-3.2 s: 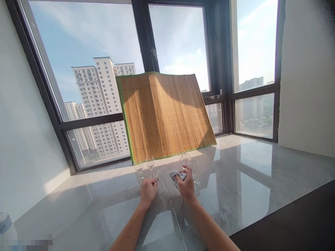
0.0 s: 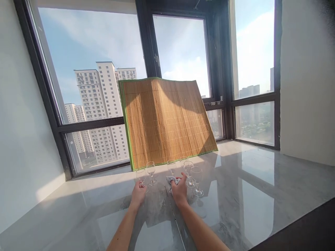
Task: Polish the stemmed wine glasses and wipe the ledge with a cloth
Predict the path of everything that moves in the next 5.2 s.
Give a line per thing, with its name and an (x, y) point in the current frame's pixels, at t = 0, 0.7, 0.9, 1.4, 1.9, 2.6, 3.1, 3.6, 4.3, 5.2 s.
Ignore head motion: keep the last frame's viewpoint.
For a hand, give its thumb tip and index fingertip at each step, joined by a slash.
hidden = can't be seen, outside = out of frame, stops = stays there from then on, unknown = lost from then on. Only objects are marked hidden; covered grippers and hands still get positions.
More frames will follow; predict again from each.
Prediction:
gray and white cloth: (173, 181) (164, 182) (170, 179) (165, 186) (172, 180) (174, 177) (169, 184) (165, 189) (171, 187) (173, 186)
clear stemmed wine glass: (141, 177) (157, 184) (159, 184) (158, 185) (158, 179) (157, 179) (158, 183) (166, 177) (174, 173) (175, 171)
left hand: (146, 184)/(144, 181) (149, 189)/(154, 185) (147, 188)/(152, 185) (149, 188)/(153, 185) (153, 185)/(155, 186) (157, 187)/(157, 192) (161, 191)/(160, 196) (157, 188)/(160, 187) (157, 192)/(155, 184) (152, 188)/(153, 190)
right hand: (174, 179)/(179, 172) (167, 182)/(167, 170) (172, 179)/(172, 169) (163, 184)/(167, 172) (170, 177)/(176, 170) (172, 173)/(178, 167) (168, 177)/(171, 168) (164, 185)/(168, 173) (170, 181)/(176, 171) (173, 179)/(180, 173)

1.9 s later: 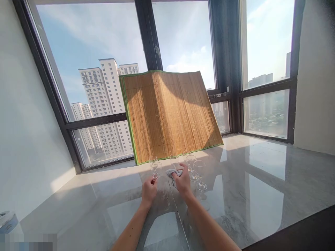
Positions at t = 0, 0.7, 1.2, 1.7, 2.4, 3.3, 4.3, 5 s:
gray and white cloth: (175, 174) (177, 172) (172, 178) (168, 183) (175, 182) (176, 180) (174, 180) (166, 182)
clear stemmed wine glass: (161, 174) (161, 174) (161, 177) (169, 172) (177, 167) stops
clear stemmed wine glass: (154, 165) (154, 165) (154, 165) (154, 165) (154, 165) (154, 165) (150, 171) (160, 184)
left hand: (157, 179)/(159, 180) (161, 181)/(161, 186) (165, 185)/(164, 190) (160, 182)/(163, 182) (161, 185)/(159, 179) (156, 182)/(157, 183) (154, 178)/(152, 176) (153, 183)/(159, 184)
right hand: (174, 172)/(179, 164) (175, 168)/(181, 162) (171, 171)/(175, 163) (167, 179)/(171, 168) (174, 175)/(179, 166) (176, 173)/(184, 168) (174, 178)/(181, 167) (170, 183)/(168, 170)

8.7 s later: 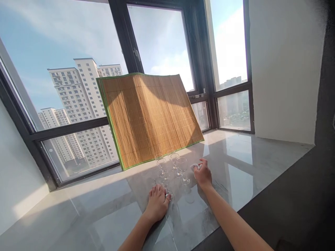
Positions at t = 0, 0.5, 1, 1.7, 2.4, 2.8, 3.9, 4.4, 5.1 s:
clear stemmed wine glass: (163, 181) (165, 182) (168, 180) (169, 178) (167, 180) (163, 186) (125, 177) stops
left hand: (168, 195)/(166, 195) (168, 193)/(170, 191) (171, 197)/(174, 192) (177, 206)/(178, 190) (177, 204)/(178, 192) (175, 200)/(175, 197) (140, 191)/(135, 190) (169, 194)/(168, 181) (170, 194)/(167, 189)

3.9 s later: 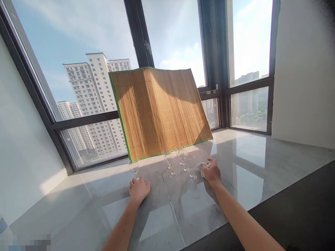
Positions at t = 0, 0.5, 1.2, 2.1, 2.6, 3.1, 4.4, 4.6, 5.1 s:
gray and white cloth: (205, 168) (204, 167) (202, 168) (204, 168) (203, 169) (203, 169) (196, 174) (191, 175) (187, 180)
clear stemmed wine glass: (170, 164) (170, 164) (167, 165) (137, 173) (134, 172) (138, 165) stops
clear stemmed wine glass: (191, 165) (191, 165) (191, 165) (191, 165) (191, 165) (191, 165) (191, 165) (186, 172) (178, 173)
left hand: (148, 183)/(143, 181) (176, 188)/(175, 176) (177, 188)/(174, 184) (155, 187)/(149, 189) (144, 186)/(140, 182) (148, 182)/(142, 177) (180, 194)/(179, 185) (186, 199)/(185, 182) (188, 201)/(185, 185)
right hand: (204, 165)/(207, 160) (204, 165)/(206, 160) (204, 165)/(205, 160) (204, 166)/(205, 161) (203, 166)/(205, 162) (203, 166)/(204, 163) (195, 170)/(195, 168) (191, 172)/(192, 170) (187, 175)/(187, 172)

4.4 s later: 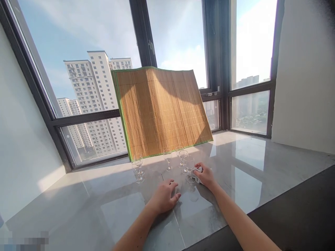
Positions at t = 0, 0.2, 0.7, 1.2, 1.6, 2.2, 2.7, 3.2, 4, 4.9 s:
gray and white cloth: (196, 174) (191, 176) (187, 180) (194, 173) (200, 170) (198, 165) (186, 172) (180, 178) (183, 177) (184, 174)
clear stemmed wine glass: (190, 168) (186, 173) (178, 173) (148, 173) (137, 173) (137, 178) stops
clear stemmed wine glass: (184, 160) (184, 160) (184, 160) (184, 160) (184, 160) (184, 160) (175, 163) (167, 166) (154, 159) (146, 160)
left hand: (180, 194)/(179, 185) (186, 199)/(185, 182) (188, 201)/(185, 185) (166, 192)/(154, 185) (155, 190)/(146, 186) (176, 189)/(174, 191) (178, 189)/(176, 182) (176, 190)/(174, 179) (163, 173)/(159, 167) (164, 175)/(158, 171)
right hand: (195, 171)/(195, 168) (191, 173)/(192, 171) (187, 175)/(187, 173) (195, 170)/(194, 168) (200, 168)/(200, 165) (197, 165)/(200, 160) (185, 174)/(183, 165) (182, 180)/(179, 171) (184, 178)/(181, 168) (184, 176)/(182, 167)

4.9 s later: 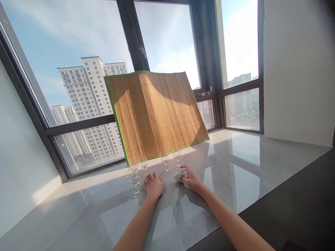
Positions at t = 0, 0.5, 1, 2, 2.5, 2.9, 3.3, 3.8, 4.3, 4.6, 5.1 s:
gray and white cloth: (181, 176) (180, 177) (182, 178) (181, 172) (174, 177) (176, 177) (178, 174) stops
clear stemmed wine glass: (164, 162) (161, 164) (144, 167) stops
clear stemmed wine glass: (177, 158) (177, 158) (177, 158) (176, 157) (164, 164) (161, 164) (158, 166) (145, 176) stops
left hand: (162, 178)/(156, 174) (172, 181)/(169, 173) (161, 181)/(153, 177) (171, 184)/(167, 181) (167, 183)/(167, 176) (169, 185)/(168, 173) (172, 185)/(168, 177) (164, 191)/(152, 187) (182, 193)/(181, 199) (177, 185)/(175, 180) (161, 173)/(155, 170)
right hand: (181, 177)/(179, 168) (181, 177)/(180, 168) (181, 177)/(180, 168) (182, 169)/(180, 158) (174, 176)/(169, 164) (175, 176)/(169, 164) (179, 172)/(176, 161) (182, 170)/(180, 160) stops

